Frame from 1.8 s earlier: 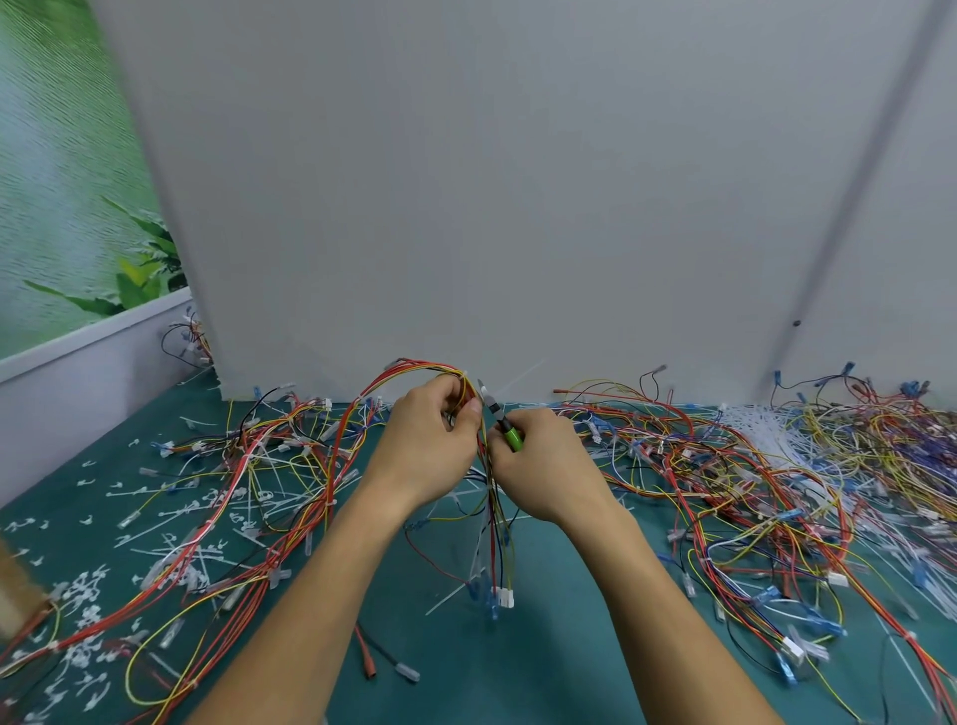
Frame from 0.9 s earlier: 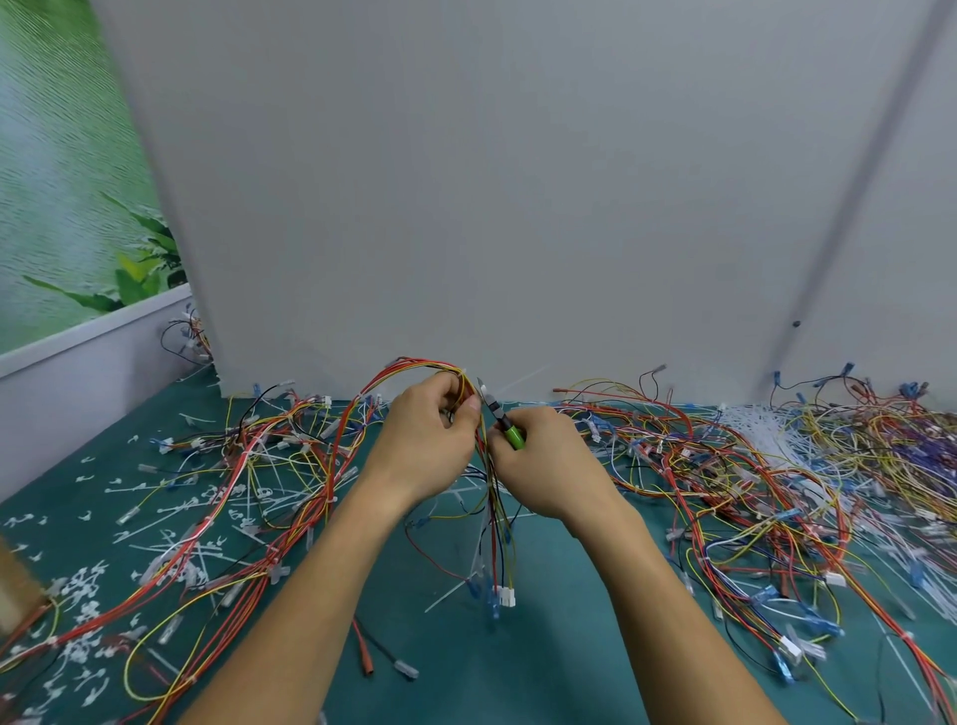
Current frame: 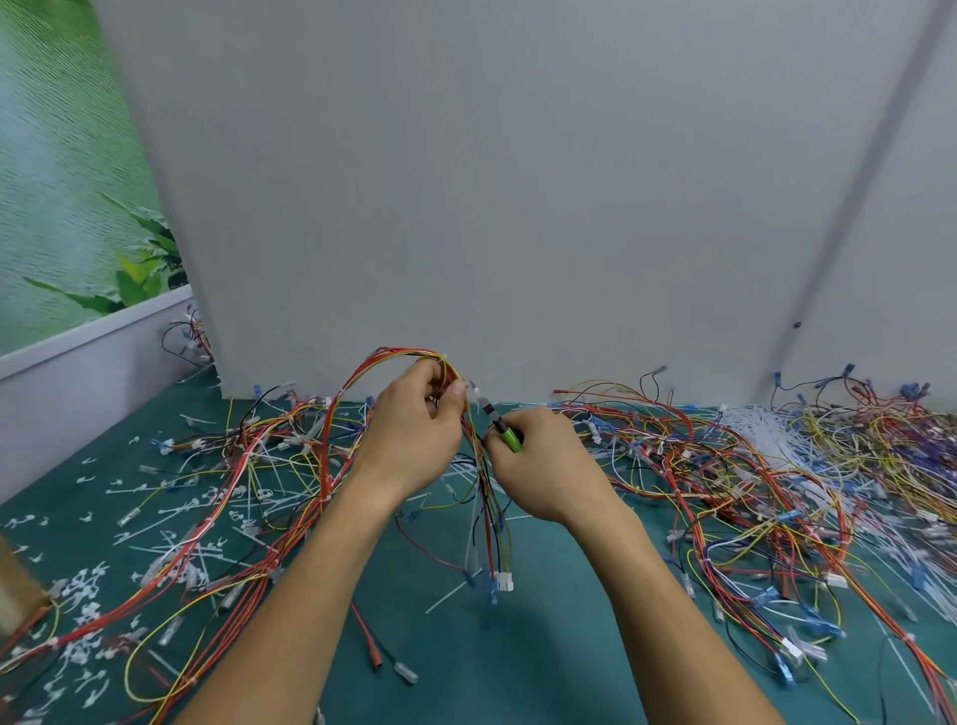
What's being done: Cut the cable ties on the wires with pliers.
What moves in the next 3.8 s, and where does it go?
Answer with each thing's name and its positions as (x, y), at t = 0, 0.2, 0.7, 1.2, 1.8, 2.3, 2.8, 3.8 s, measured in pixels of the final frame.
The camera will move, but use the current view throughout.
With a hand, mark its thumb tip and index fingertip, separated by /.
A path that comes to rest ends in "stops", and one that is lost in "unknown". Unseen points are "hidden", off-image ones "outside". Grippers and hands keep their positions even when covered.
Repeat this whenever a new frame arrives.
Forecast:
green-handled cutting pliers: (505, 432) (505, 432) (505, 432) (577, 401) (541, 409) (534, 408) (554, 404) (545, 390)
red and yellow wire harness: (434, 356) (435, 356) (437, 358) (436, 352) (401, 336) (408, 349) (451, 368) (453, 358)
left hand: (460, 378)/(457, 401) (462, 382)/(464, 397) (466, 384)/(461, 407) (465, 376)/(469, 390) (425, 342)/(427, 348) (420, 352)/(433, 373) (480, 379)/(495, 399) (482, 381)/(490, 394)
right hand: (492, 435)/(505, 465) (491, 432)/(509, 463) (490, 431)/(502, 464) (540, 391)/(534, 410) (484, 426)/(502, 416) (494, 399)/(500, 411) (519, 382)/(510, 408) (495, 376)/(512, 385)

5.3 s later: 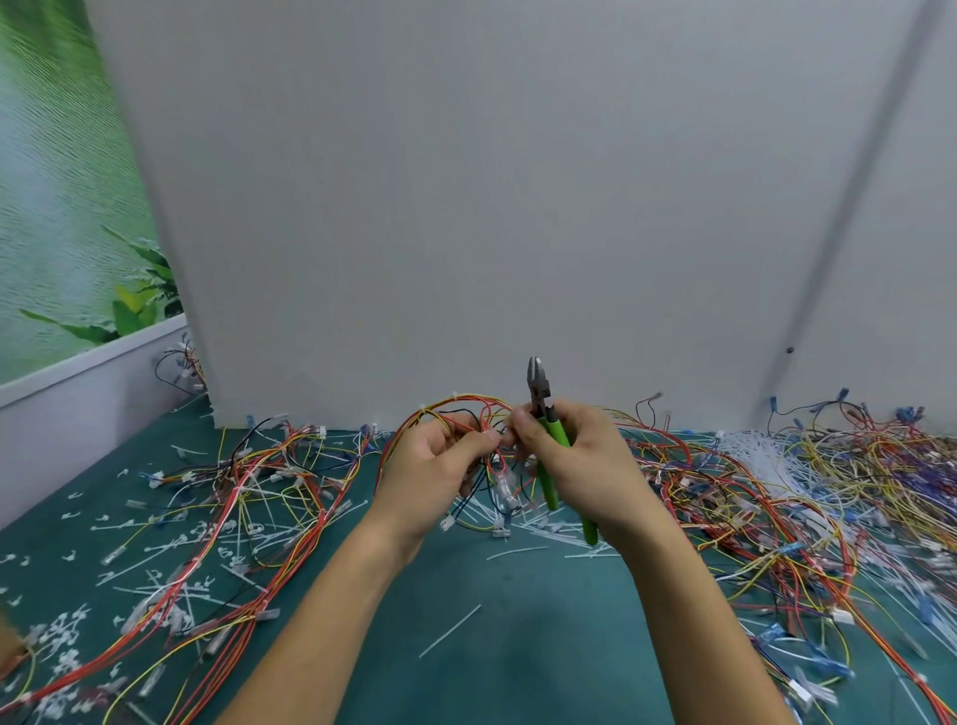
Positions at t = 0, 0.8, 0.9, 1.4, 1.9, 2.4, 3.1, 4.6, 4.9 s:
green-handled cutting pliers: (553, 426) (546, 430) (542, 430) (544, 420) (550, 419) (585, 446) (524, 422) (489, 439) (490, 443)
red and yellow wire harness: (461, 399) (447, 388) (447, 388) (451, 386) (453, 389) (422, 382) (396, 369) (410, 365) (415, 364)
left hand: (496, 430)/(506, 438) (476, 414)/(482, 431) (474, 415)/(485, 425) (475, 406)/(472, 441) (489, 413)/(491, 422) (447, 402)/(451, 416) (424, 385)/(432, 397) (440, 387)/(435, 397) (444, 391)/(441, 400)
right hand: (513, 409)/(505, 431) (493, 418)/(493, 424) (493, 413)/(492, 422) (505, 401)/(494, 415) (508, 396)/(498, 407) (603, 398)/(592, 408) (509, 459)/(516, 449) (481, 474)/(461, 451) (478, 477)/(463, 466)

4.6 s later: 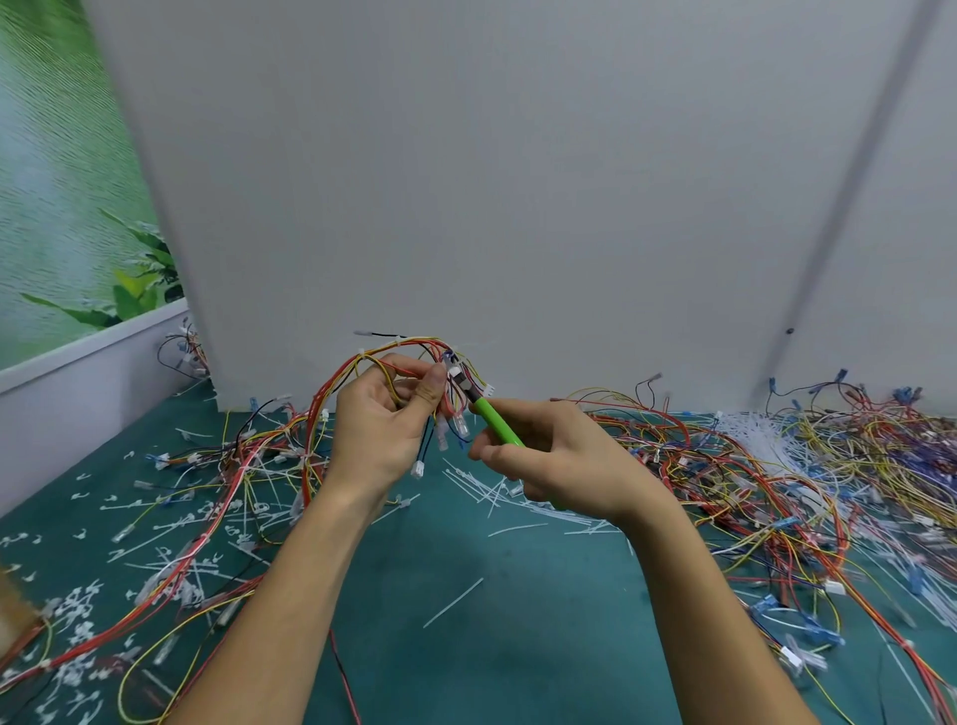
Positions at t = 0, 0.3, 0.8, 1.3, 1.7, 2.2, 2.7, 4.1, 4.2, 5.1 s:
green-handled cutting pliers: (490, 416) (491, 420) (500, 431) (500, 430) (505, 419) (542, 400) (549, 397) (563, 395) (558, 395) (513, 416)
left hand: (441, 366)/(436, 376) (446, 369)/(442, 379) (463, 378)/(463, 380) (451, 369)/(447, 371) (455, 371)/(449, 373) (449, 370)/(444, 372) stops
right hand: (482, 449)/(462, 427) (479, 453)/(465, 443) (478, 459)/(461, 438) (484, 450)/(464, 437) (497, 440)/(472, 431) (522, 411)/(505, 407) (533, 410)/(513, 405) (540, 400)/(520, 402) (536, 400)/(517, 403) (500, 419)/(482, 425)

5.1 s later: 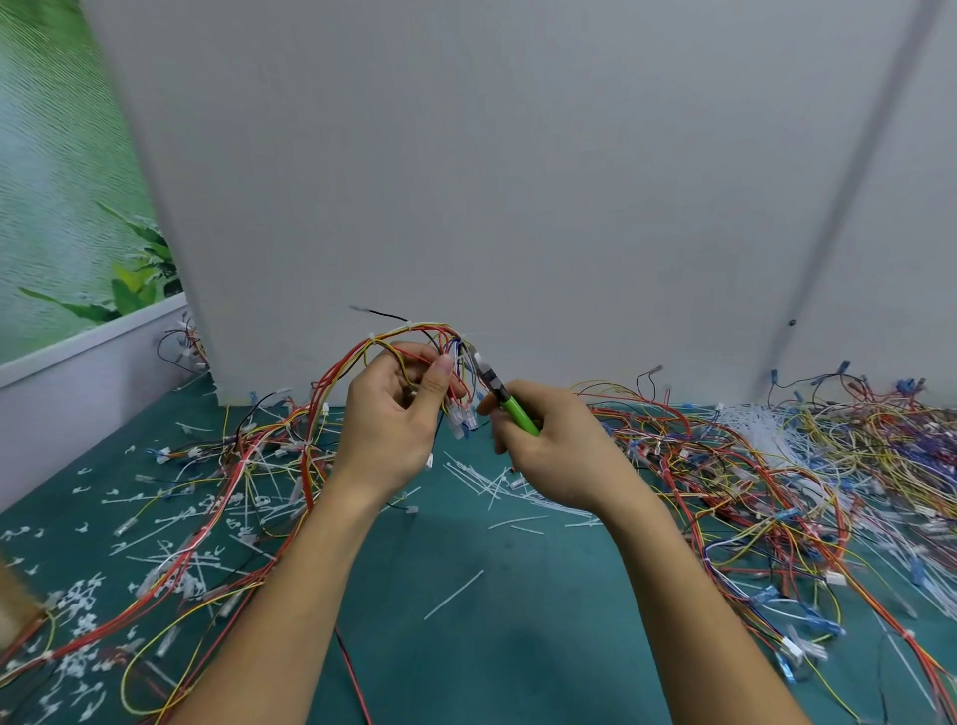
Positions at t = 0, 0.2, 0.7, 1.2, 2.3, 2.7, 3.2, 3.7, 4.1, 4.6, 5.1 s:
green-handled cutting pliers: (513, 408) (513, 406) (511, 417) (506, 417) (492, 430) (495, 431) (502, 436) (501, 431) stops
red and yellow wire harness: (413, 327) (413, 328) (414, 329) (413, 329) (420, 344) (422, 345) (429, 352) (426, 347) (421, 341) stops
left hand: (444, 355)/(444, 360) (445, 357)/(445, 363) (446, 356)/(444, 361) (447, 357)/(445, 364) (454, 373)/(449, 385) (453, 376)/(449, 385) (454, 389)/(454, 396) (455, 382)/(453, 385) (447, 374)/(450, 376) (448, 370)/(446, 375) (450, 366)/(450, 370)
right hand: (500, 411)/(482, 417) (494, 407)/(483, 420) (490, 420)/(479, 423) (482, 416)/(487, 437) (467, 436)/(474, 450) (469, 436)/(467, 454) (469, 442)/(481, 465) (469, 434)/(484, 457) (472, 424)/(481, 447) (472, 434)/(467, 453) (475, 424)/(479, 449)

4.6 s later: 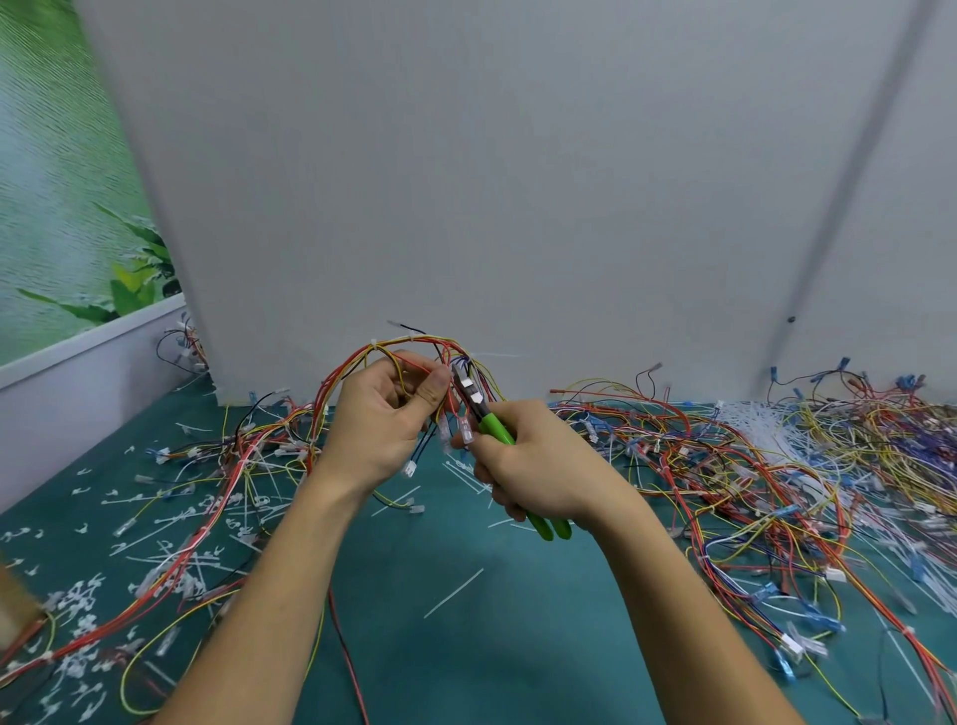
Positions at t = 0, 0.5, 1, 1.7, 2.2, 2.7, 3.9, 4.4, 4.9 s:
green-handled cutting pliers: (496, 429) (499, 423) (529, 394) (509, 423) (562, 377) (556, 383) hidden hidden (600, 355)
red and yellow wire harness: (416, 341) (419, 338) (423, 338) (418, 335) (416, 343) (446, 375) hidden hidden (492, 379)
left hand: (446, 369)/(444, 374) (448, 364)/(448, 369) (452, 367)/(456, 376) (450, 363)/(451, 367) (436, 365)/(437, 390) (456, 374)/(438, 404) (431, 381)/(448, 393) (513, 465)/(503, 416) (436, 389)/(433, 375)
right hand: (470, 432)/(466, 451) (474, 422)/(478, 447) (499, 396)/(483, 407) (480, 421)/(487, 448) (522, 369)/(517, 380) (509, 396)/(511, 379) unknown

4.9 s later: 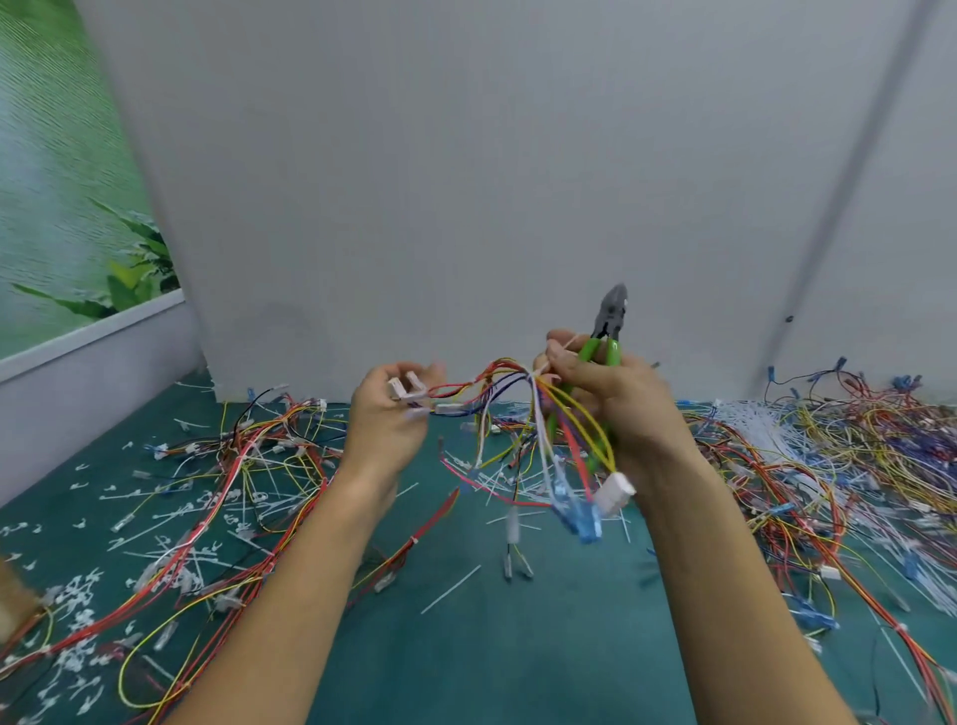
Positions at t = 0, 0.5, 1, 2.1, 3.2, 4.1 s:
green-handled cutting pliers: (598, 353) (568, 356) (564, 375) (569, 370) (565, 379) (567, 368)
red and yellow wire harness: (490, 377) (460, 389) (449, 388) (453, 388) stops
left hand: (434, 387)/(431, 372) (501, 402)/(521, 398) (502, 401)/(507, 406) (530, 396)/(538, 391) (520, 399)/(520, 402) (522, 394)/(534, 397)
right hand: (547, 360)/(554, 366) (516, 359)/(512, 348) (514, 380)/(522, 384) (522, 370)/(523, 374) (521, 378)/(522, 382) (527, 370)/(525, 373)

